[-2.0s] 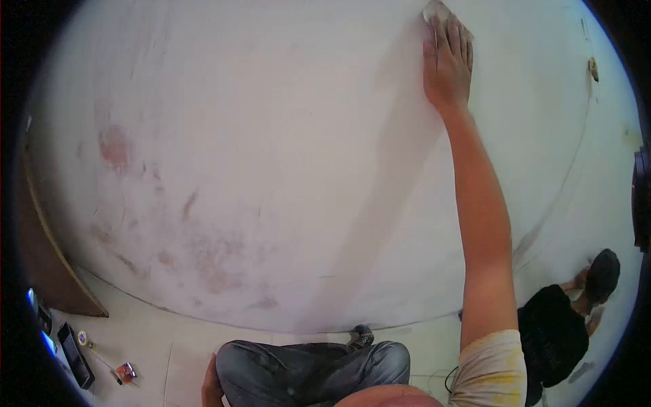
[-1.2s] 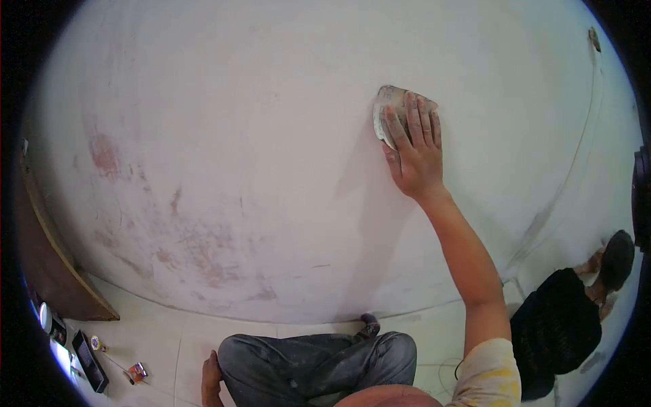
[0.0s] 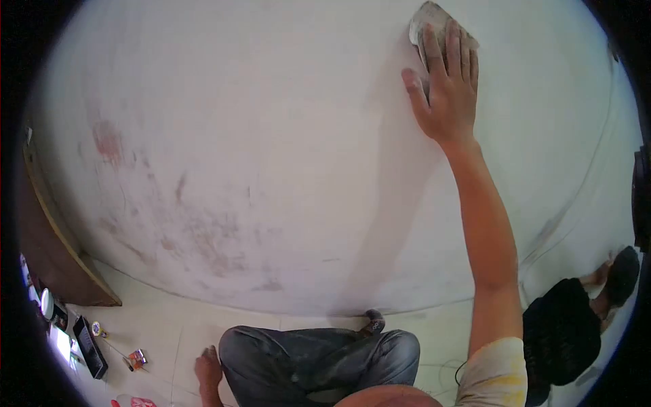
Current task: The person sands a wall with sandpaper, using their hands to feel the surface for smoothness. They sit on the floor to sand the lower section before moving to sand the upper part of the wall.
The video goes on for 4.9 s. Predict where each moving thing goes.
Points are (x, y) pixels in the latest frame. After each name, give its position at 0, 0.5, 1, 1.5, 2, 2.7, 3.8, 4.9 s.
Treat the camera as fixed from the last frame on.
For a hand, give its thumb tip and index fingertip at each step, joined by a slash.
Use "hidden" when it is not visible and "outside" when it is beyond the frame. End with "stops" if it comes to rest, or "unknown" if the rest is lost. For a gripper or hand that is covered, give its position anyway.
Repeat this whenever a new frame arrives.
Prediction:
folded reddish sandpaper sheet: (439, 34) outside (411, 1) (411, 3) outside outside (423, 5) outside
left hand: (209, 346)/(210, 353) (321, 341)/(312, 330) (328, 344)/(315, 333) (325, 347)/(316, 334) (325, 343)/(317, 332) (330, 347)/(319, 337) (338, 341)/(329, 328) (338, 341)/(329, 330)
right hand: (411, 59)/(429, 17) (410, 21)/outside (395, 43)/outside (385, 40)/outside outside (398, 25)/outside outside outside

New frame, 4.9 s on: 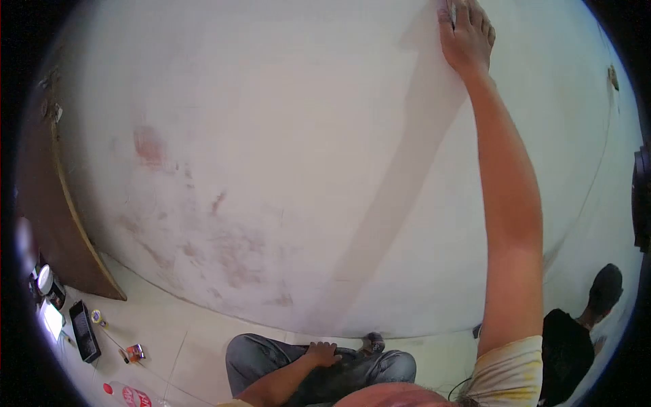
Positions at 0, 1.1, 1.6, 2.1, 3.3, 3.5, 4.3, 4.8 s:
folded reddish sandpaper sheet: (460, 10) (495, 20) (475, 33) (459, 62) (360, 279) (412, 270) (408, 328) (410, 326)
left hand: (341, 357)/(332, 347) (340, 358)/(333, 347) (341, 358)/(334, 347) (341, 357)/(334, 346) (343, 354)/(341, 346) (338, 351)/(334, 344) (277, 331)/(262, 337) (274, 330)/(260, 339)
right hand: (443, 11)/outside (486, 17)/(499, 4) (463, 46)/(478, 24) (445, 70)/(457, 44) (341, 288)/(356, 271) (395, 268)/(420, 257) (411, 311)/(414, 315) (413, 316)/(407, 322)

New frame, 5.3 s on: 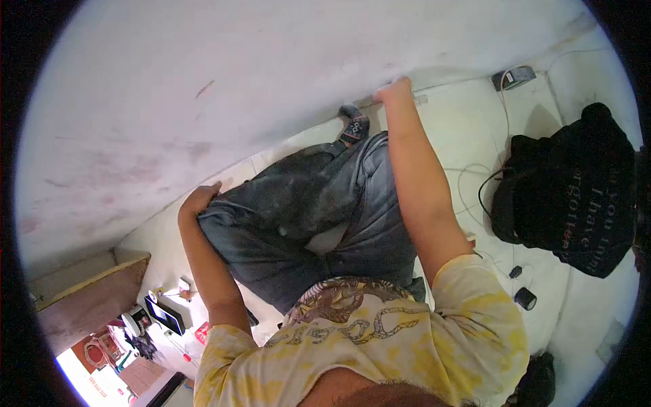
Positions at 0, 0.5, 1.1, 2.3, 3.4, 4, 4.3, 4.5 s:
folded reddish sandpaper sheet: (393, 85) (406, 85) (408, 82) (379, 89) (379, 88) (393, 86) (391, 84) (404, 83)
left hand: (220, 183)/(219, 200) (219, 183)/(218, 200) (215, 180)/(215, 190) (270, 174)/(263, 169) (253, 179)/(244, 180) (250, 171)/(242, 169) stops
right hand: (402, 60)/(386, 53) (399, 61)/(385, 50) (416, 66)/(399, 52) (378, 59)/(363, 52) (386, 63)/(369, 55) (393, 60)/(376, 52) (395, 62)/(379, 54) (412, 68)/(395, 60)

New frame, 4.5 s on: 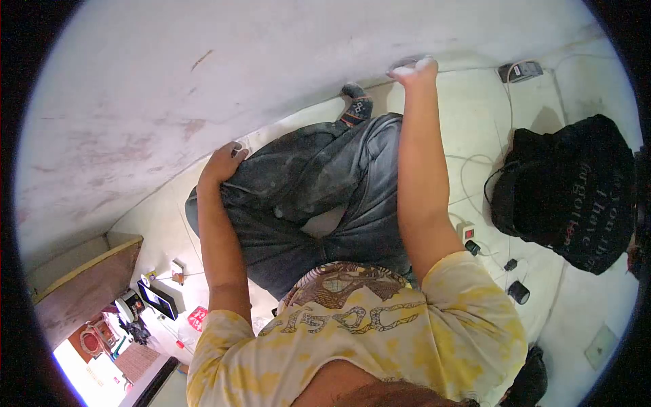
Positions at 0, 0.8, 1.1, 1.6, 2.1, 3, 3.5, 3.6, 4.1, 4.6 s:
folded reddish sandpaper sheet: (411, 65) (421, 62) (427, 62) (427, 62) (424, 64) (447, 46) (418, 36) (425, 36) (450, 37) (427, 40)
right hand: (421, 51)/(403, 41) (414, 43)/(408, 42) (420, 45)/(411, 39) (422, 46)/(409, 41) (419, 43)/(411, 39) (441, 35)/(443, 46) (402, 33)/(425, 41) (415, 27)/(439, 36) (424, 26)/(440, 36) (421, 31)/(433, 35)

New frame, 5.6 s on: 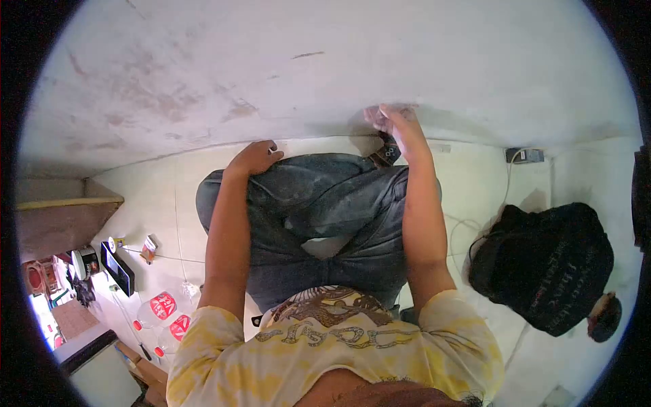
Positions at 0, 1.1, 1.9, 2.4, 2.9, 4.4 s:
folded reddish sandpaper sheet: (392, 116) (397, 114) (396, 120) (410, 106) (392, 116) (401, 107)
right hand: (380, 108)/(373, 112) (387, 110)/(384, 112) (390, 110)/(391, 112) (401, 99)/(394, 103) (380, 112)/(381, 118) (386, 99)/(380, 103)

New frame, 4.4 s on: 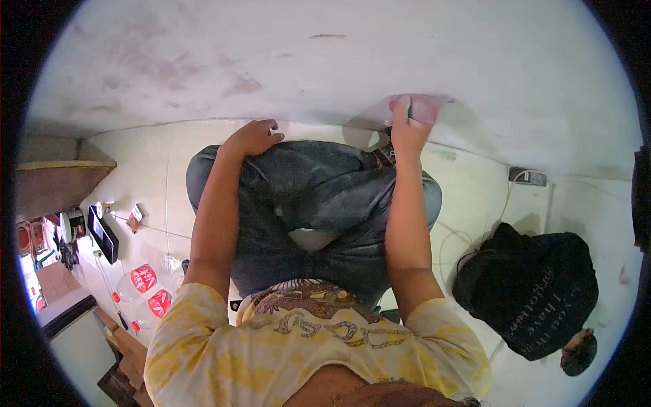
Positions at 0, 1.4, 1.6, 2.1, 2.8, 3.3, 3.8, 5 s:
folded reddish sandpaper sheet: (416, 108) (416, 114) (411, 115) (430, 116) (434, 117) (440, 118) (434, 116) (422, 116)
right hand: (402, 97)/(395, 100) (410, 105)/(403, 109) (411, 105)/(407, 108) (416, 104)/(409, 110) (426, 108)/(420, 110) (435, 106)/(429, 109) (430, 105)/(424, 108) (427, 106)/(420, 109)

